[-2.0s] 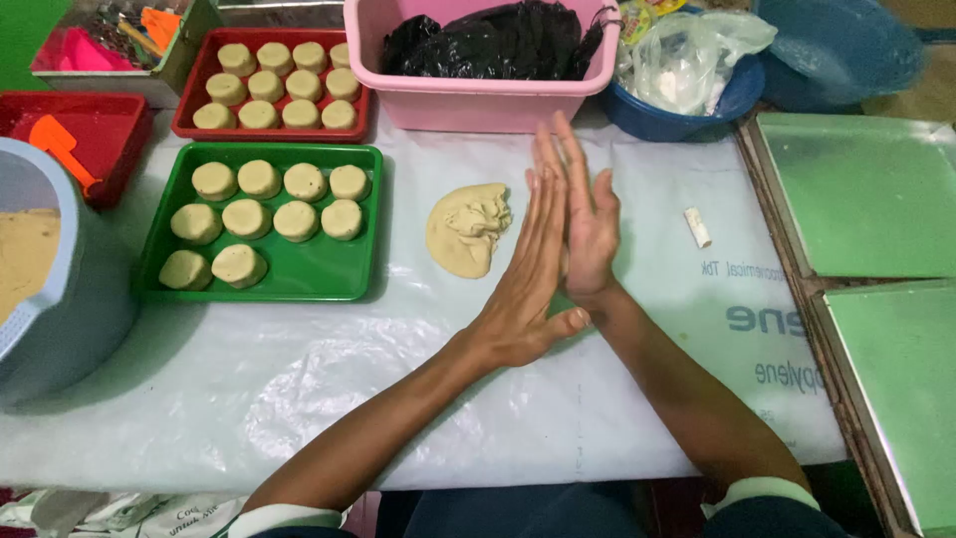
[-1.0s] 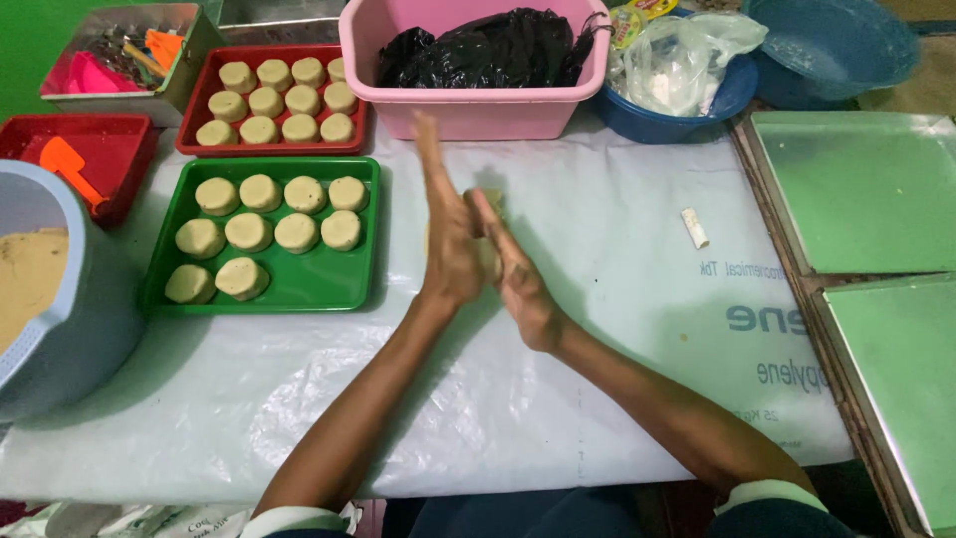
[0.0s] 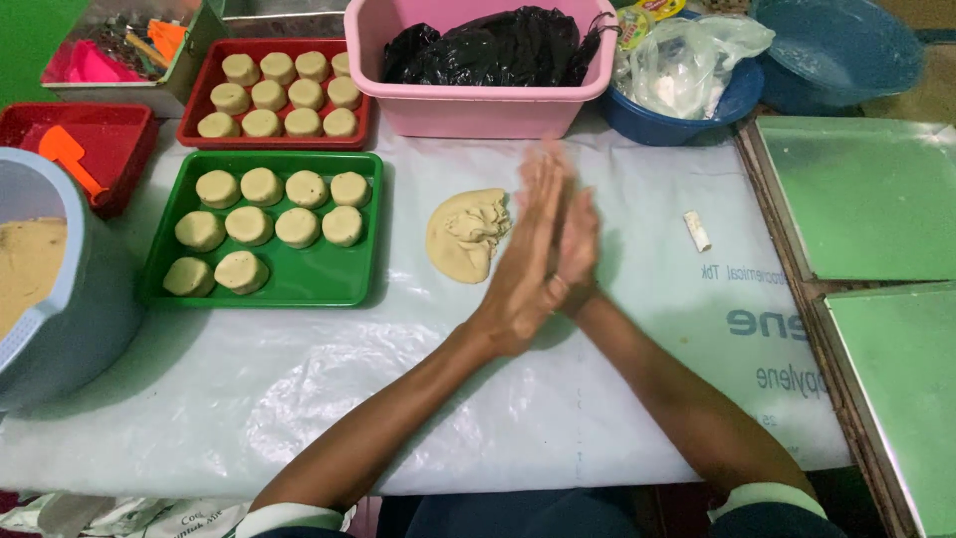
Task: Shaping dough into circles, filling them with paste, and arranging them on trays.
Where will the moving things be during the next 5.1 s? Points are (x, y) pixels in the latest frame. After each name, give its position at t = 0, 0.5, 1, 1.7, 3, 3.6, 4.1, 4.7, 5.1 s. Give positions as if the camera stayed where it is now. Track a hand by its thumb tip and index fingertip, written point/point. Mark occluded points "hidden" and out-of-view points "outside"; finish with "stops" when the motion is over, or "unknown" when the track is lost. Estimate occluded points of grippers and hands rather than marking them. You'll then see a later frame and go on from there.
round dough cake: (534, 254) (564, 251) (508, 244) (547, 247) (507, 223) (523, 232) (519, 228) (517, 234) (509, 230)
left hand: (558, 299)/(557, 174) (595, 300)/(561, 178) (495, 211)/(466, 143) (556, 229)/(534, 165) (517, 217)/(483, 168) (521, 220)/(503, 184) (536, 247)/(506, 186) (525, 232)/(489, 177) (518, 231)/(489, 172)
right hand: (601, 204)/(570, 155) (633, 178)/(594, 103) (566, 227)/(519, 139) (577, 221)/(562, 176) (495, 245)/(494, 199) (489, 242)/(503, 221) (501, 239)/(497, 214) (492, 244)/(493, 224) (496, 251)/(488, 209)

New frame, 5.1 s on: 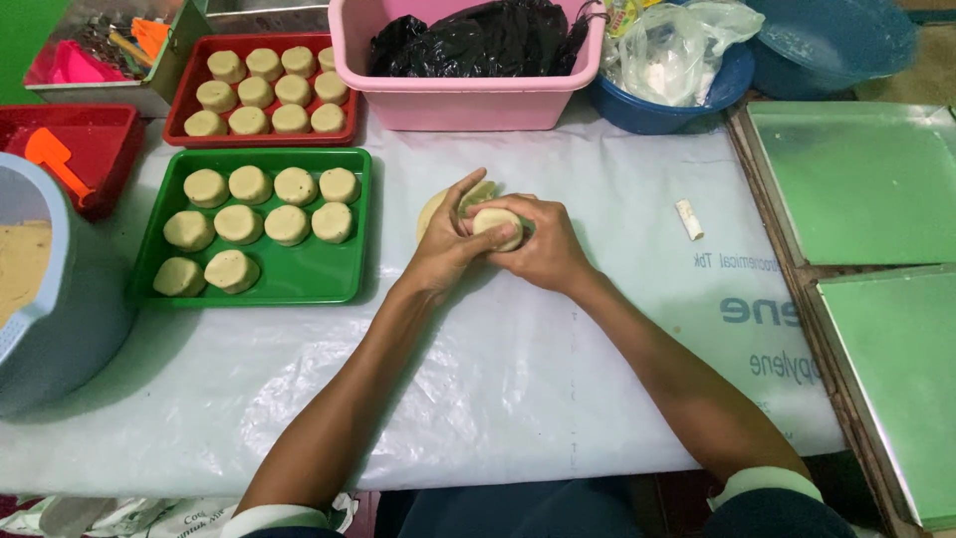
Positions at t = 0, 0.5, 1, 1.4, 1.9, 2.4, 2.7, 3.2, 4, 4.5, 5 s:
left hand: (506, 230)/(477, 170) (524, 258)/(491, 171) (506, 237)/(476, 167) (505, 232)/(476, 169) (514, 246)/(478, 174) (523, 255)/(484, 176) (512, 232)/(486, 183) (519, 240)/(483, 173) (513, 236)/(480, 174) (509, 244)/(476, 181) (517, 247)/(482, 180)
right hand: (485, 250)/(475, 208) (485, 249)/(483, 226) (483, 249)/(480, 227) (472, 264)/(463, 225) (478, 270)/(468, 237) (481, 254)/(476, 229) (483, 249)/(485, 229) (485, 245)/(488, 213) (474, 265)/(476, 235) (484, 267)/(487, 240) (474, 264)/(478, 240)

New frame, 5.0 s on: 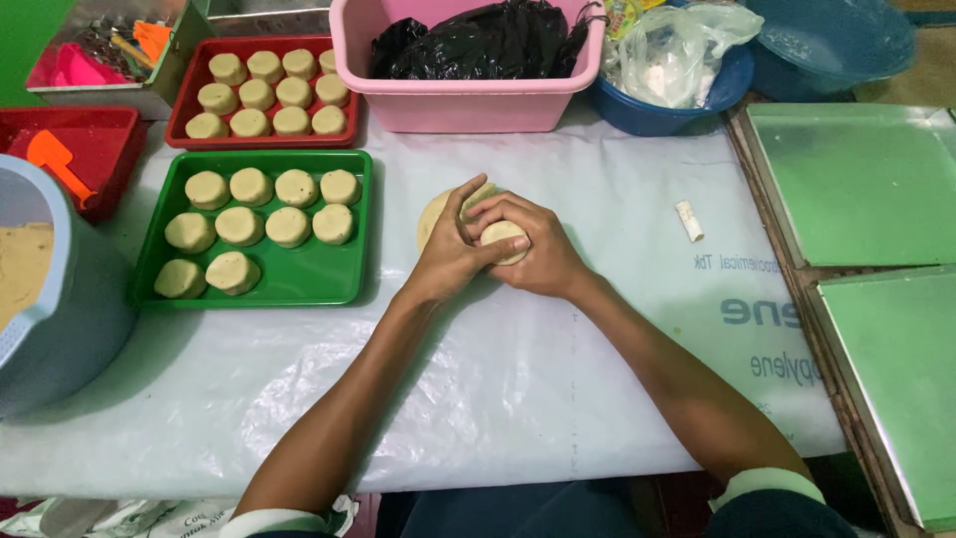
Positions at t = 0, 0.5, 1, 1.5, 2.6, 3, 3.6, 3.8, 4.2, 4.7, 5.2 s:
round dough cake: (505, 242) (506, 234) (509, 230) (495, 236) (428, 184) (290, 267) (278, 274) stops
left hand: (517, 246)/(482, 179) (521, 246)/(484, 180) (518, 243)/(488, 172) (503, 220)/(462, 166) (521, 250)/(517, 240) (525, 253)/(501, 199) (521, 255)/(501, 205) (523, 255)/(505, 205) (519, 251)/(513, 221) (449, 204)/(453, 195) (452, 201)/(453, 190)
right hand: (475, 262)/(478, 238) (476, 248)/(483, 232) (476, 247)/(477, 219) (483, 256)/(471, 207) (426, 219)/(408, 156) (290, 289)/(266, 256) (301, 284)/(274, 268) (314, 278)/(277, 267) (304, 288)/(262, 275) (499, 232)/(490, 189) (469, 268)/(482, 199)

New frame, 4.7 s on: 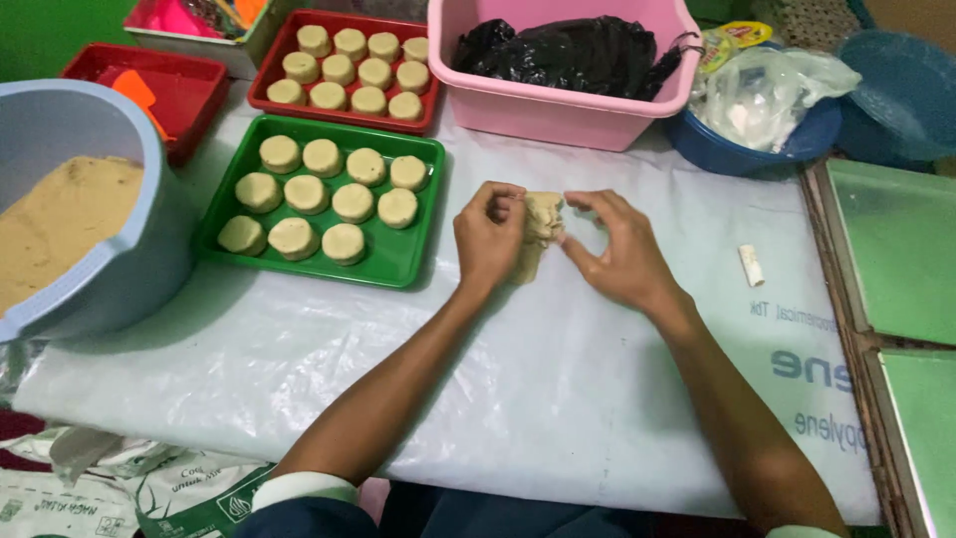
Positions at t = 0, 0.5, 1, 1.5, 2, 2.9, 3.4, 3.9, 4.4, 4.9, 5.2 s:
small piece of dough: hidden hidden hidden (545, 229) (546, 219) (555, 215) (567, 225) (569, 234) (602, 211) (607, 226) (602, 223)
left hand: (518, 206)/(523, 198) (521, 203)/(523, 193) (514, 198)/(520, 188) (547, 205)/(539, 178) (549, 197)/(524, 172) (546, 210)/(537, 179) (544, 220)/(541, 180) (536, 225)/(543, 181) (536, 220)/(544, 186) stops
right hand: (566, 241)/(565, 198) (527, 273)/(551, 206) (556, 242)/(558, 203) (553, 253)/(528, 212) (549, 247)/(533, 197) (560, 225)/(539, 195) (566, 222)/(554, 213) (566, 220)/(566, 224) (608, 195)/(582, 194) (607, 207)/(589, 214) (597, 196)/(584, 218)

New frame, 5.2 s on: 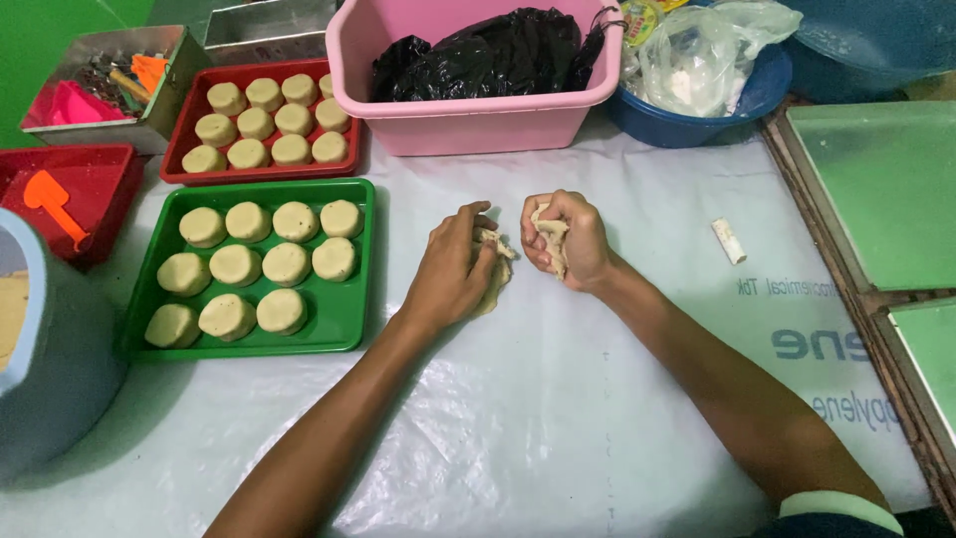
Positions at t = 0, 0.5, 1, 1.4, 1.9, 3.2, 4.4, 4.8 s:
small piece of dough: (551, 238) (550, 230) (570, 216) (551, 201) (522, 214) (525, 222) (463, 253) (461, 242)
left hand: (487, 248)/(490, 209) (488, 249)/(489, 210) (487, 248)/(493, 210) (484, 245)/(503, 238) (479, 249)/(498, 236) (481, 252)/(478, 211) (443, 200)/(462, 173) (491, 226)/(502, 221)
right hand: (539, 211)/(531, 235) (517, 199)/(499, 184) (538, 158)/(540, 210) (577, 158)/(542, 175) (508, 215)/(503, 198) (521, 228)/(497, 214) (457, 267)/(442, 212) (461, 264)/(463, 184)

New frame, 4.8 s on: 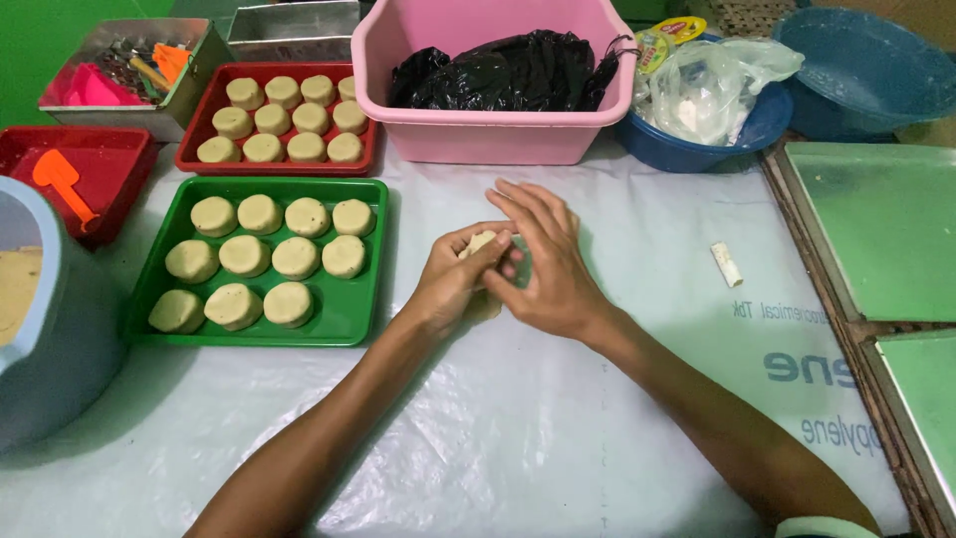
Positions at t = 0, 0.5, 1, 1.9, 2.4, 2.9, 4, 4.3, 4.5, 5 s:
small piece of dough: (480, 248) (470, 253) (481, 252) (485, 255) (473, 263) (464, 254) (492, 264) (485, 260) (487, 259) (513, 270)
left hand: (510, 235)/(520, 230) (512, 230)/(494, 280) (502, 258)/(498, 232) (507, 251)/(504, 260) (473, 237)/(502, 264) (451, 227)/(471, 225) (503, 226)/(521, 273) (496, 223)/(500, 281) (499, 222)/(507, 279) (426, 203)/(524, 210)
right hand: (480, 269)/(488, 192) (532, 226)/(518, 197) (482, 262)/(480, 247) (497, 249)/(490, 240) (506, 241)/(498, 231) (498, 262)/(494, 263) (512, 262)/(513, 269) (523, 250)/(505, 214) (531, 232)/(522, 198) (477, 268)/(478, 224)

